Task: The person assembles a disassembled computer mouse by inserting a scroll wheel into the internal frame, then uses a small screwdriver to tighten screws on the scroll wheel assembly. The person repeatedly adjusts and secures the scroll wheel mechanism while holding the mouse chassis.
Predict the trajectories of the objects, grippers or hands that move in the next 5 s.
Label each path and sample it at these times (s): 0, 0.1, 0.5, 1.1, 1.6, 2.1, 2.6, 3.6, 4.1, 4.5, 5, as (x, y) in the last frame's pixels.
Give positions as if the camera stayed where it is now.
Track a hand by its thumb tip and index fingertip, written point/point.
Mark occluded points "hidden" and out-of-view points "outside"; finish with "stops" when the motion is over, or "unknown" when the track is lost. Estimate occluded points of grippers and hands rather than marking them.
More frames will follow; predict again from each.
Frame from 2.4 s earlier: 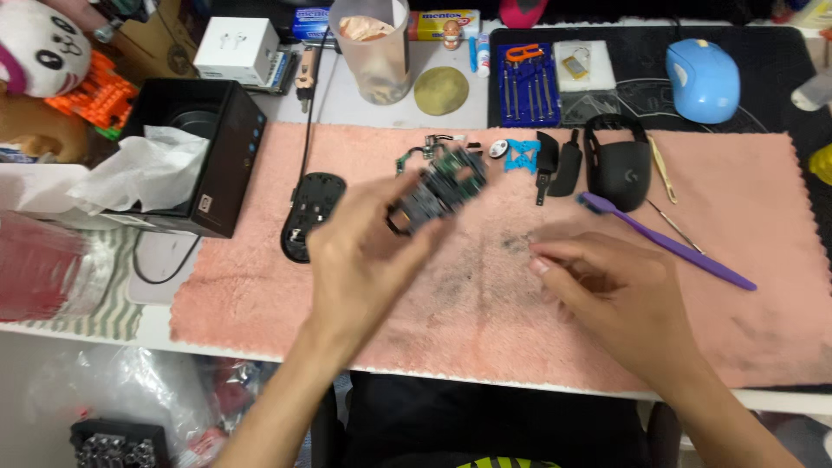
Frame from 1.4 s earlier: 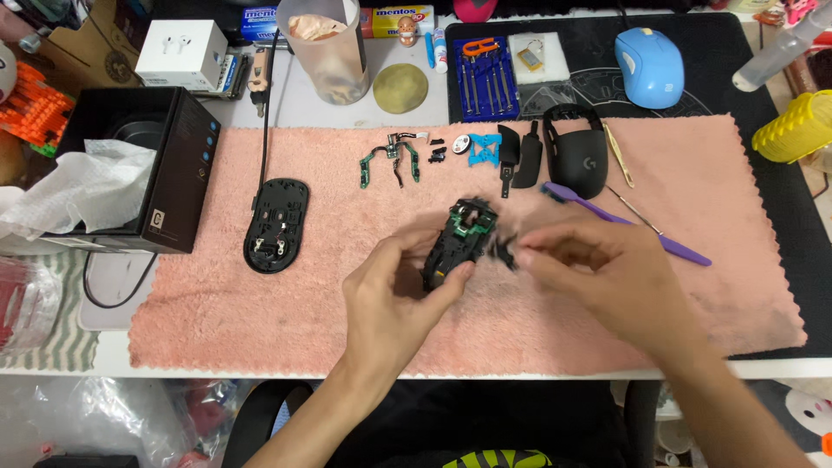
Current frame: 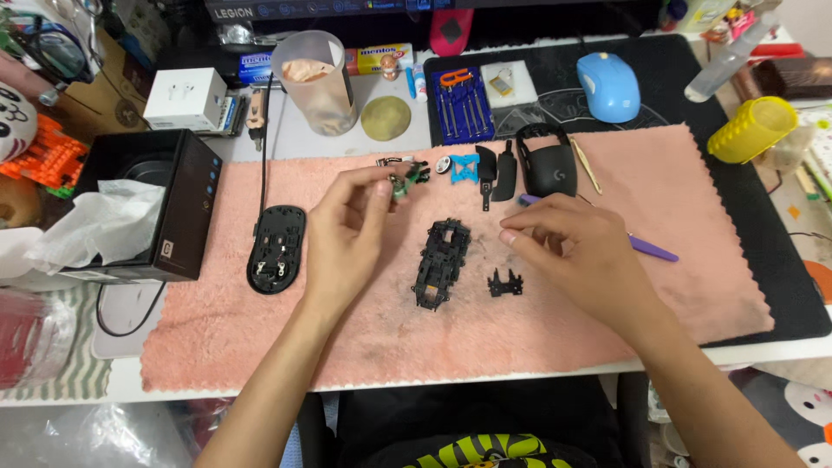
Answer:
small green circuit board: (403, 183) (397, 174) (413, 191) (402, 184) (408, 183) (424, 210) (422, 213) (423, 217) stops
white and black scroll wheel: (443, 164) (443, 164) (443, 164) (440, 165) (462, 174) (438, 195) (432, 210) (434, 208) (433, 210) (437, 214) (434, 218)
left hand: (388, 187)/(396, 171) (384, 181)/(387, 167) (391, 201)/(391, 177) (390, 198)/(386, 174) (395, 194)/(391, 172) (417, 212)/(414, 192) (418, 217)/(418, 196) (413, 218)/(414, 198) (418, 222)/(420, 206) (422, 228)/(421, 210) (421, 228)/(420, 210)
right hand: (508, 238)/(501, 232) (490, 243)/(484, 234) (462, 244)/(445, 210) (447, 182)/(430, 157) (453, 183)/(460, 153) (437, 208)/(433, 178) (434, 214)/(424, 191) (436, 213)/(433, 195) (430, 219)/(428, 198) (435, 218)/(434, 204) (428, 223)/(427, 207)

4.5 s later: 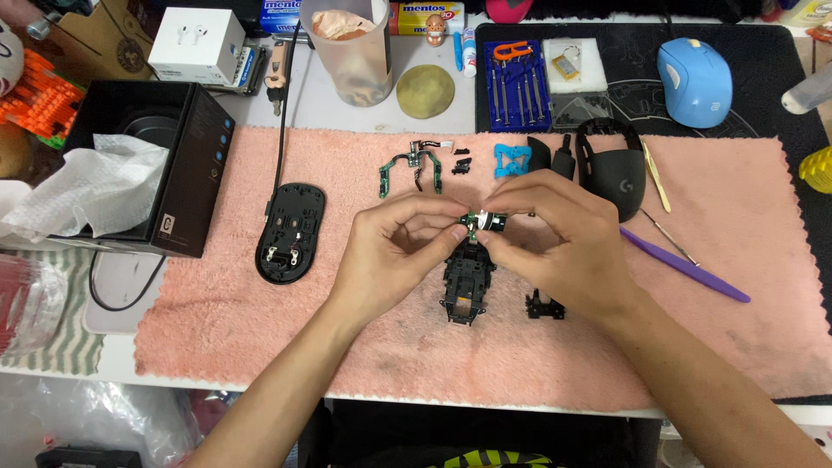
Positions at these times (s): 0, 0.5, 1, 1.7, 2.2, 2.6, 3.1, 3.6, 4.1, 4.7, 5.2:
small green circuit board: (469, 225) (468, 224) (469, 225) (465, 225) (466, 222) (469, 237) stops
white and black scroll wheel: (485, 221) (481, 226) (479, 226) (475, 226) (469, 211) (469, 225) (469, 230) (470, 231) (470, 231) (471, 232) (473, 224)
left hand: (464, 234)/(465, 212) (461, 233)/(462, 211) (462, 233)/(465, 210) (462, 238)/(463, 212) (455, 222)/(455, 196) (456, 231)/(463, 219) (456, 234)/(461, 225) (457, 235)/(461, 223) (459, 238)/(463, 225) (457, 236)/(462, 221) (456, 243)/(463, 206)
right hand: (482, 226)/(485, 211) (474, 232)/(477, 214) (473, 236)/(477, 210) (470, 239)/(473, 209) (491, 217)/(491, 201) (487, 233)/(483, 219) (490, 236)/(483, 226) (487, 237)/(485, 228) (488, 238)/(482, 233) (491, 251)/(481, 224) (500, 236)/(500, 216)

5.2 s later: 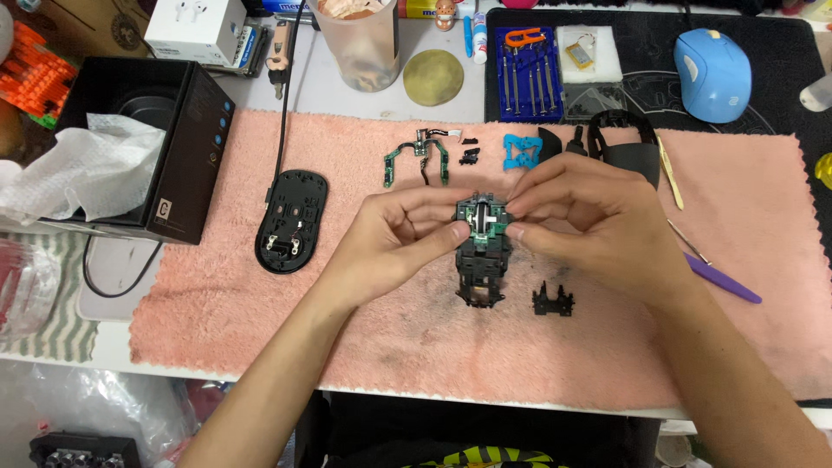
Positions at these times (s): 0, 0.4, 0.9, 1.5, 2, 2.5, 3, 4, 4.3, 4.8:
black mouse internal frame: (482, 257) (477, 255) (477, 254) (478, 253) (479, 256) (477, 251) (452, 202) (503, 225) stops
small green circuit board: (482, 231) (481, 233) (481, 232) (481, 233) (482, 232) (480, 227) (436, 171) (506, 197) stops
white and black scroll wheel: (482, 217) (480, 220) (482, 221) (480, 224) (482, 221) (478, 218) (429, 159) (504, 186) stops
black mouse top shell: (625, 149) (625, 149) (625, 149) (625, 149) (625, 149) (625, 149) (625, 149) (674, 154) (761, 178) (743, 181)
small silver screwdriver: (689, 242) (689, 242) (689, 242) (689, 242) (689, 242) (689, 242) (684, 228) (685, 136) (759, 164) (662, 94)
left hand: (464, 236)/(473, 198) (461, 239)/(474, 197) (462, 240)/(471, 197) (459, 234)/(471, 196) (457, 233)/(469, 197) (460, 221)/(475, 215) (409, 159)/(461, 147) (493, 173)/(529, 160) (493, 172)/(524, 161) (493, 173)/(522, 156)
right hand: (511, 230)/(512, 209) (510, 233)/(511, 211) (510, 228)/(507, 202) (510, 232)/(507, 201) (509, 228)/(506, 205) (516, 213)/(514, 193) (695, 220)/(699, 211) (677, 150)/(668, 134) (765, 172)/(749, 169) (646, 104)/(629, 99)

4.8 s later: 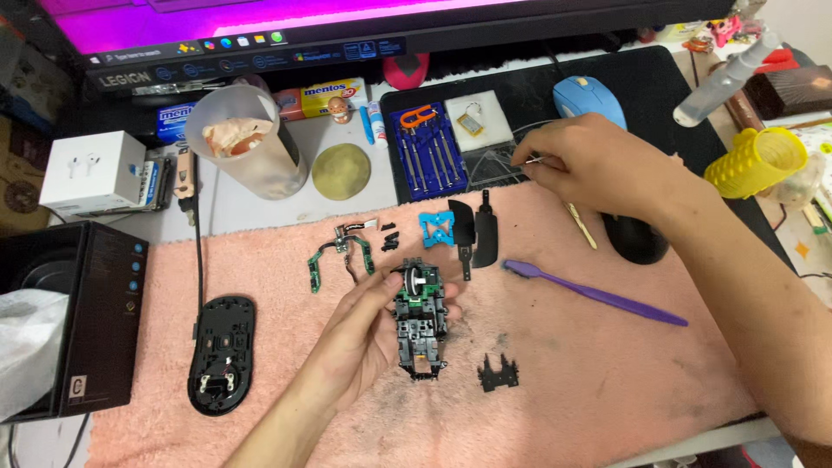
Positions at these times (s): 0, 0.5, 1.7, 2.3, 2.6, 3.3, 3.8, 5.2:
small green circuit board: (417, 291) (422, 294) (425, 295) (426, 297) (428, 292) (430, 296) (431, 296) (416, 312)
white and black scroll wheel: (415, 279) (419, 283) (422, 285) (422, 285) (425, 283) (427, 286) (427, 285) (411, 304)
small silver screwdriver: (541, 160) (539, 154) (537, 127) (556, 130) (553, 138) hidden hidden (476, 229)
left hand: (398, 279)/(428, 247) (403, 280)/(431, 254) (408, 281)/(440, 262) (407, 280)/(436, 258) (410, 280)/(436, 260) (411, 283)/(432, 269) (412, 284)/(431, 269) (398, 306)/(404, 283)
right hand: (531, 169)/(517, 165) (550, 158)/(519, 160) (545, 143)/(522, 131) (541, 139)/(535, 127) (541, 137)/(528, 138) (521, 157)/(515, 160) (529, 159)/(527, 164) (459, 238)/(453, 252)

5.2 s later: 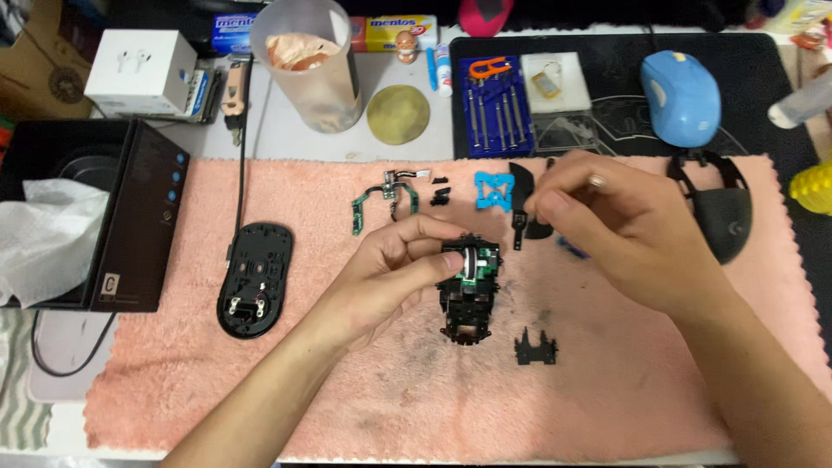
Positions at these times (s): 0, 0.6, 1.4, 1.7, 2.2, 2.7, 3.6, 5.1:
black mouse internal frame: (468, 292) (468, 274) (461, 269) (462, 269) (459, 270) (461, 271) (468, 290) (465, 287)
small green circuit board: (473, 272) (473, 257) (464, 254) (463, 252) (460, 253) (464, 250) (451, 259) (448, 254)
white and black scroll wheel: (469, 263) (468, 249) (462, 244) (461, 242) (457, 245) (460, 242) hidden hidden
small silver screwdriver: (585, 185) (573, 205) (552, 283) (547, 286) (600, 232) (607, 230) (552, 269) (546, 250)
left hand: (455, 262)/(464, 239) (458, 254)/(476, 215) (449, 253)/(467, 215) (448, 254)/(464, 213) (444, 255)/(461, 216) (445, 252)/(458, 214) (475, 272)/(481, 259) (472, 264)/(478, 263)
right hand: (548, 197)/(535, 212) (534, 217)/(521, 217) (499, 275)/(498, 266) (495, 272)/(494, 264) (524, 239)/(530, 236) (523, 234)/(531, 222) (492, 269)/(482, 259) (521, 258)/(497, 252)

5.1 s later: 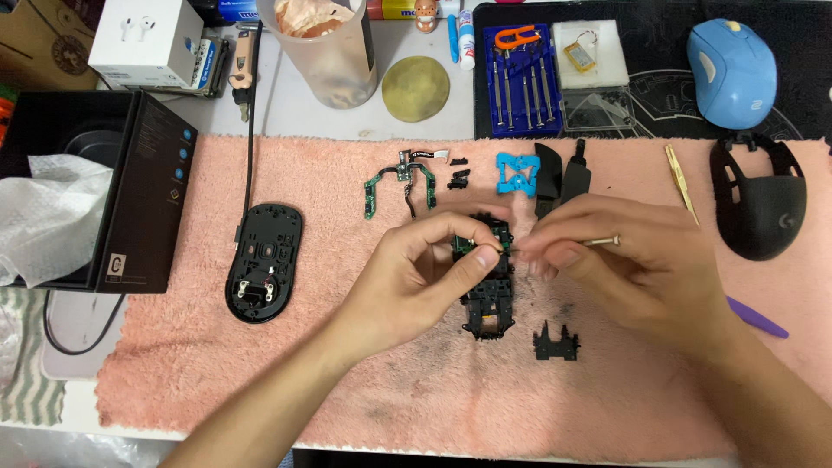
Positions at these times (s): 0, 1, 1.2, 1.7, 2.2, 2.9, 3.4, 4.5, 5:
small green circuit board: (468, 244) (474, 238) (481, 236) (488, 245) stops
white and black scroll wheel: hidden (474, 234) (479, 231) (486, 242) stops
small silver screwdriver: (578, 243) (575, 235) (580, 225) (577, 231) (573, 231) (569, 234) (571, 235) (568, 241) (568, 242)
left hand: (494, 256)/(501, 255) (487, 248)/(494, 232) (487, 247)/(490, 190) (493, 265)/(484, 177) (492, 266)/(482, 178) (493, 267)/(482, 179) stops
right hand: (550, 251)/(523, 244) (548, 235)/(550, 232) (556, 223)/(555, 224) (543, 228)/(544, 225) (539, 231)/(542, 224) (537, 232)/(536, 224) (531, 235)/(536, 225) stops

